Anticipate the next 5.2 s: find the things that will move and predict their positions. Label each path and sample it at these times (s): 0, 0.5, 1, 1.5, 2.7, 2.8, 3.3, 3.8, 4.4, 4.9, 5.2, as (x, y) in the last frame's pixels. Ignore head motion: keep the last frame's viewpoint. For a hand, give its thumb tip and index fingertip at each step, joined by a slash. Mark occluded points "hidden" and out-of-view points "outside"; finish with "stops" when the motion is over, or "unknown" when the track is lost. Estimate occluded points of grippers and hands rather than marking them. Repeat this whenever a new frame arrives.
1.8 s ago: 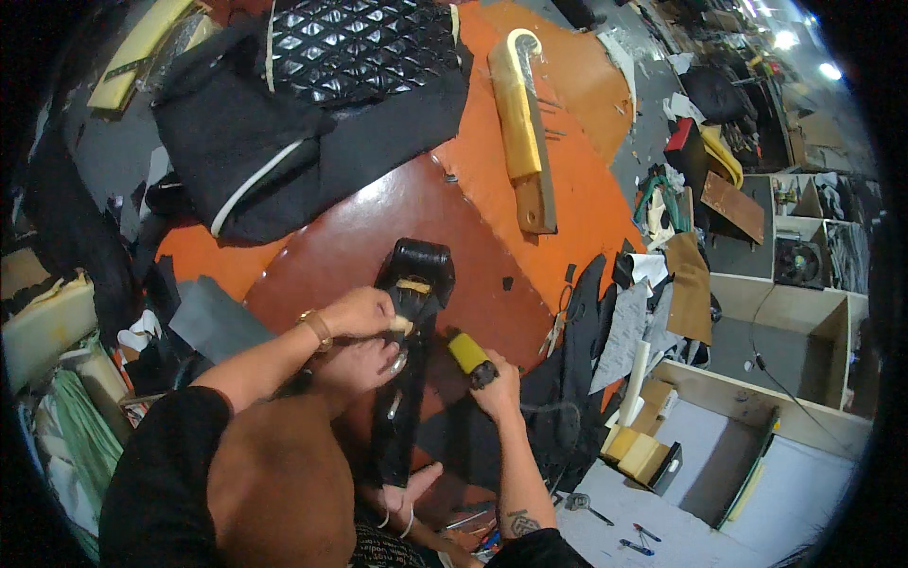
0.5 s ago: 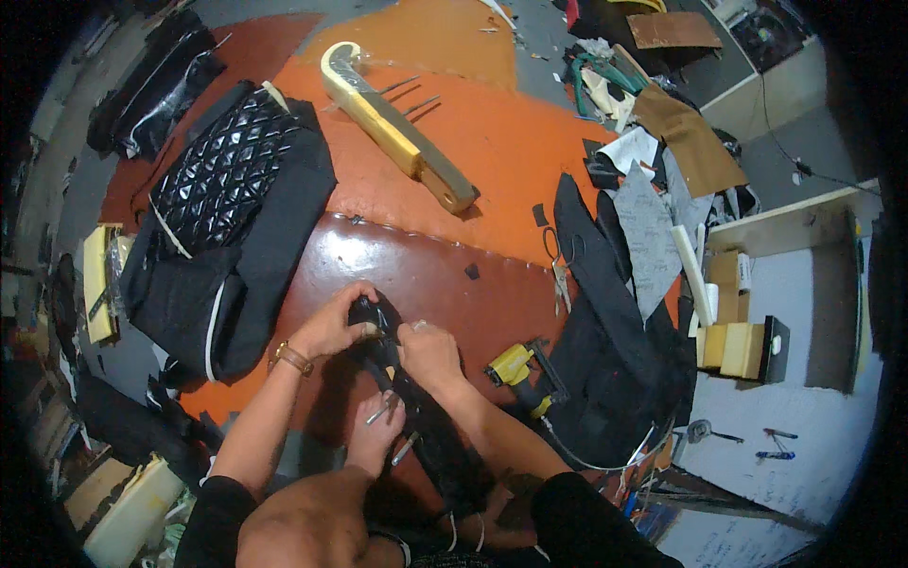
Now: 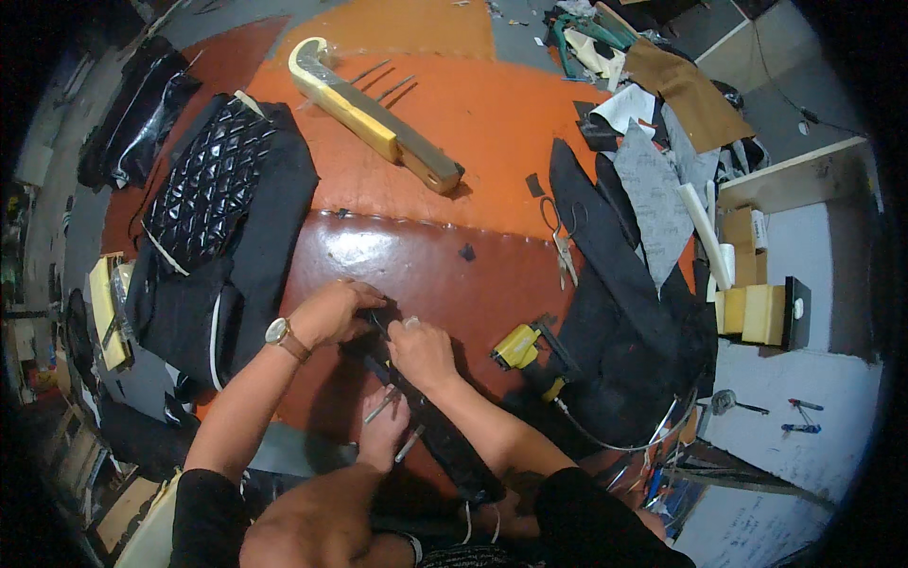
black leather-covered armrest with two metal rods: (428, 413) (433, 403) (428, 399) (426, 392) (423, 411) (422, 408) (425, 411) (423, 397) (432, 439) (419, 435) (420, 386)
left hand: (366, 329)/(384, 302) (362, 323)/(371, 313) (369, 322)/(373, 292) (373, 328)/(369, 294) (364, 326)/(362, 300) (362, 326)/(362, 301) (367, 327)/(378, 311) (365, 320)/(374, 311) (387, 310)/(373, 280) (369, 322)/(368, 287) (372, 324)/(365, 278)
right hand: (391, 340)/(400, 339) (402, 336)/(413, 338) (448, 329)/(456, 324) (514, 284)/(531, 275) (391, 336)/(399, 340) (390, 338)/(398, 342) (395, 335)/(403, 336) (392, 328)/(398, 328) (379, 347)/(382, 348) (373, 354)/(389, 346) (451, 424)/(471, 416)

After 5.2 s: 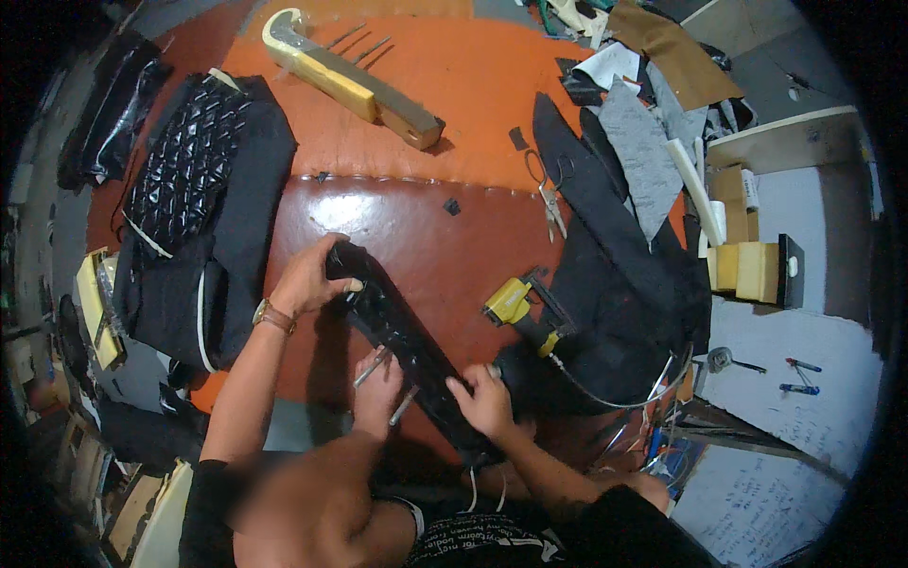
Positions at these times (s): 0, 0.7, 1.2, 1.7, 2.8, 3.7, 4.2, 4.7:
black leather-covered armrest with two metal rods: (411, 348) (343, 373) hidden outside (451, 508) (512, 466) (520, 457) (456, 493)
left hand: (357, 286)/(348, 240) (177, 397)/(68, 262) unknown
right hand: (445, 386)/(465, 376) (469, 452)/(515, 412) outside outside (556, 448)/(573, 391) (556, 463)/(581, 402) (557, 464)/(554, 408) (561, 465)/(545, 450)

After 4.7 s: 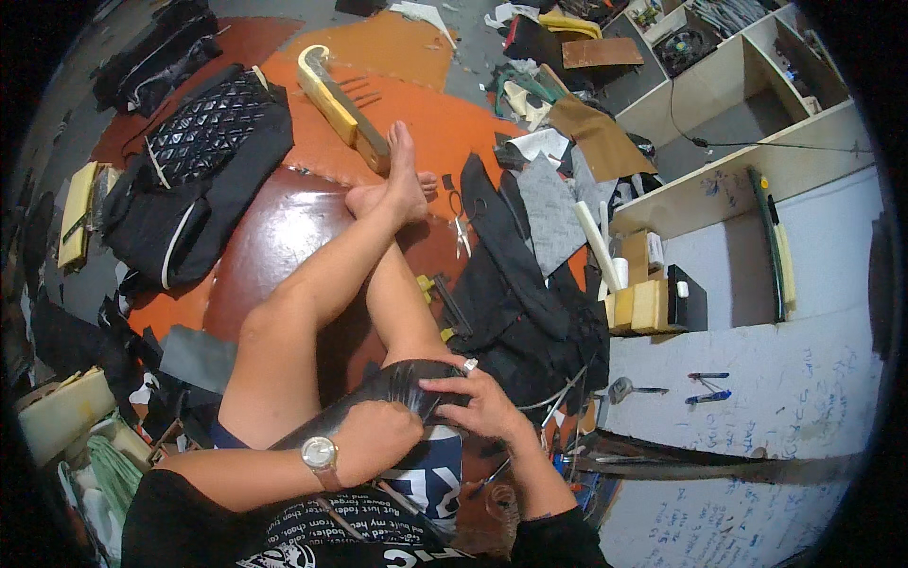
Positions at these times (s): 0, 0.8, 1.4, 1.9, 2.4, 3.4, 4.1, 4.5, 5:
black leather-covered armrest with two metal rods: (340, 415) (360, 372) (308, 379) (264, 254) (343, 438) (387, 448) (366, 446) (362, 443) (357, 441)
left hand: (403, 432)/(399, 428) (419, 408)/(407, 399) (350, 402)/(363, 296) (36, 271)/(59, 188) (250, 438)/(205, 368) (211, 436)/(234, 439) (196, 455)/(221, 458) (231, 503)/(230, 462) (227, 469)/(226, 449)
right hand: (441, 413)/(424, 382) (426, 388)/(451, 353) (423, 320)/(470, 261) (434, 442)/(442, 334) (450, 495)/(426, 429) (279, 491)/(283, 463) (254, 481)/(258, 470) (241, 474)/(263, 472) (223, 459)/(249, 456)

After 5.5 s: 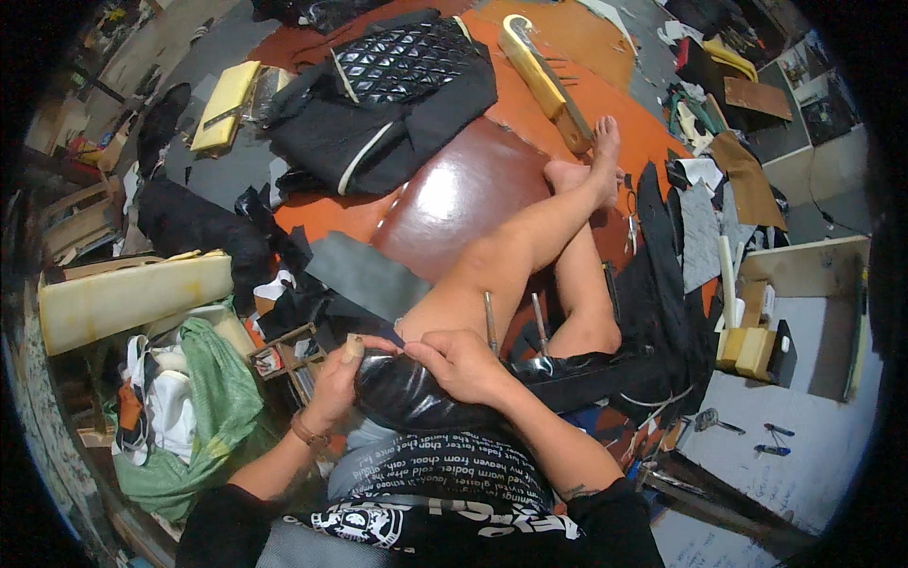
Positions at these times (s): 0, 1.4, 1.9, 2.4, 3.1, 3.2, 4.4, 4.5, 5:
black leather-covered armrest with two metal rods: (528, 385) (507, 388) (572, 418) (553, 403) (535, 389) (543, 393) (567, 278) (555, 275) (558, 270)
left hand: (361, 340)/(393, 350) (355, 336)/(389, 347) (277, 240)/(303, 230) (391, 249)/(402, 240) (371, 328)/(376, 321) (370, 333)/(373, 323) (526, 235)/(587, 225) (510, 236)/(571, 219) (486, 234)/(540, 216)
right hand: (407, 349)/(424, 365) (606, 340)/(654, 270) (732, 342)/(757, 265) (727, 356)/(774, 255) (683, 413)/(712, 325) (675, 415)/(699, 330) (513, 375)/(516, 324) (505, 366)/(513, 320) (470, 299)/(568, 257)

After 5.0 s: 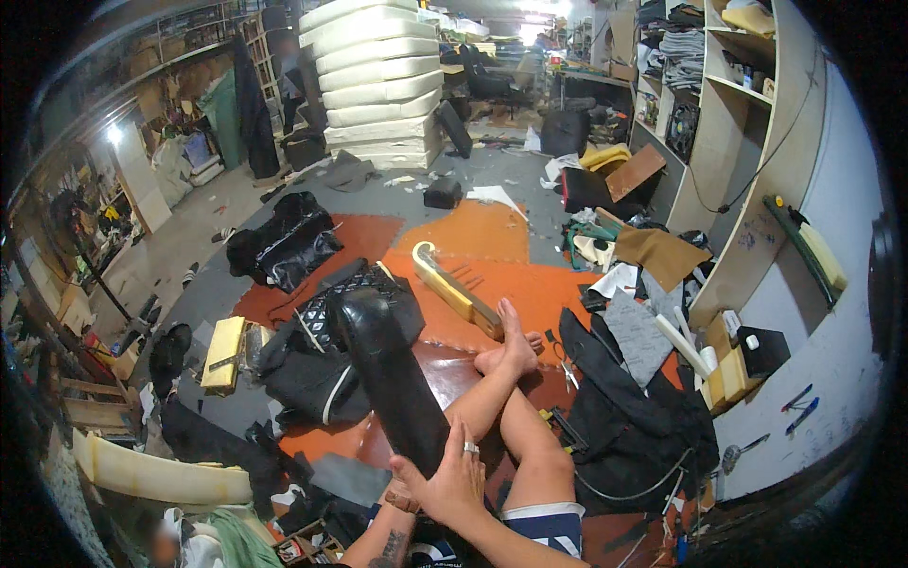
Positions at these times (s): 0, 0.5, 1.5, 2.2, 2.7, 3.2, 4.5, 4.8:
black leather-covered armrest with two metal rods: (416, 426) (423, 428) (455, 420) (417, 443) (435, 425) (431, 417) (439, 430) (431, 451)
thin metal pick tool: hidden hidden hidden hidden hidden (375, 355) (399, 366) (387, 378)
left hand: (401, 423)/(440, 401) (419, 432)/(444, 414) (473, 476)/(450, 439) (344, 301)/(354, 322) (372, 308)/(381, 333) (366, 321)/(380, 343) (370, 327)/(384, 348) (355, 339)/(365, 353)
right hand: (396, 462)/(464, 420) (465, 436)/(474, 410) (450, 464)/(469, 418) (408, 459)/(428, 436) (384, 392)/(410, 379) (373, 376)/(386, 388) (396, 389)/(400, 390) (381, 409)/(385, 408)

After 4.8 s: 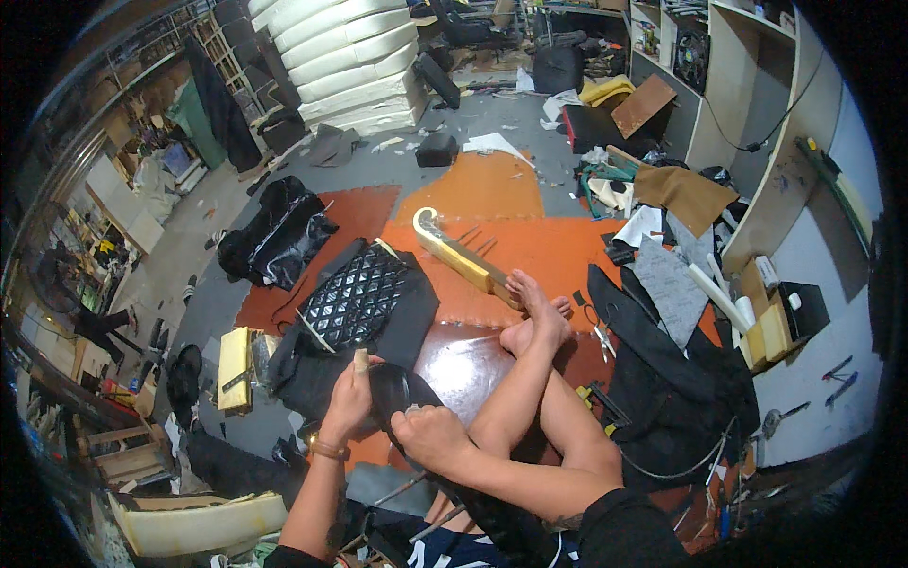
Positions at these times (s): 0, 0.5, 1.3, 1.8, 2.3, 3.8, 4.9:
black leather-covered armrest with two metal rods: (468, 497) (473, 504) (478, 500) (477, 449) (483, 452) (465, 453) (446, 474)
yellow pneumatic staple gun: (597, 405) (597, 405) (597, 405) (605, 400) (596, 397) (577, 385) (638, 452)
left hand: (360, 355)/(377, 363) (401, 400)/(385, 368) (404, 399)/(394, 354) (424, 388)/(414, 340) (436, 386)/(424, 338) (398, 410)/(400, 345) (395, 385)/(393, 349)
right hand: (405, 428)/(409, 428) (400, 432)/(405, 433) (398, 419)/(406, 421) (602, 423)/(605, 408) (600, 416)/(605, 392) (581, 407)/(589, 377) (420, 394)/(429, 387)

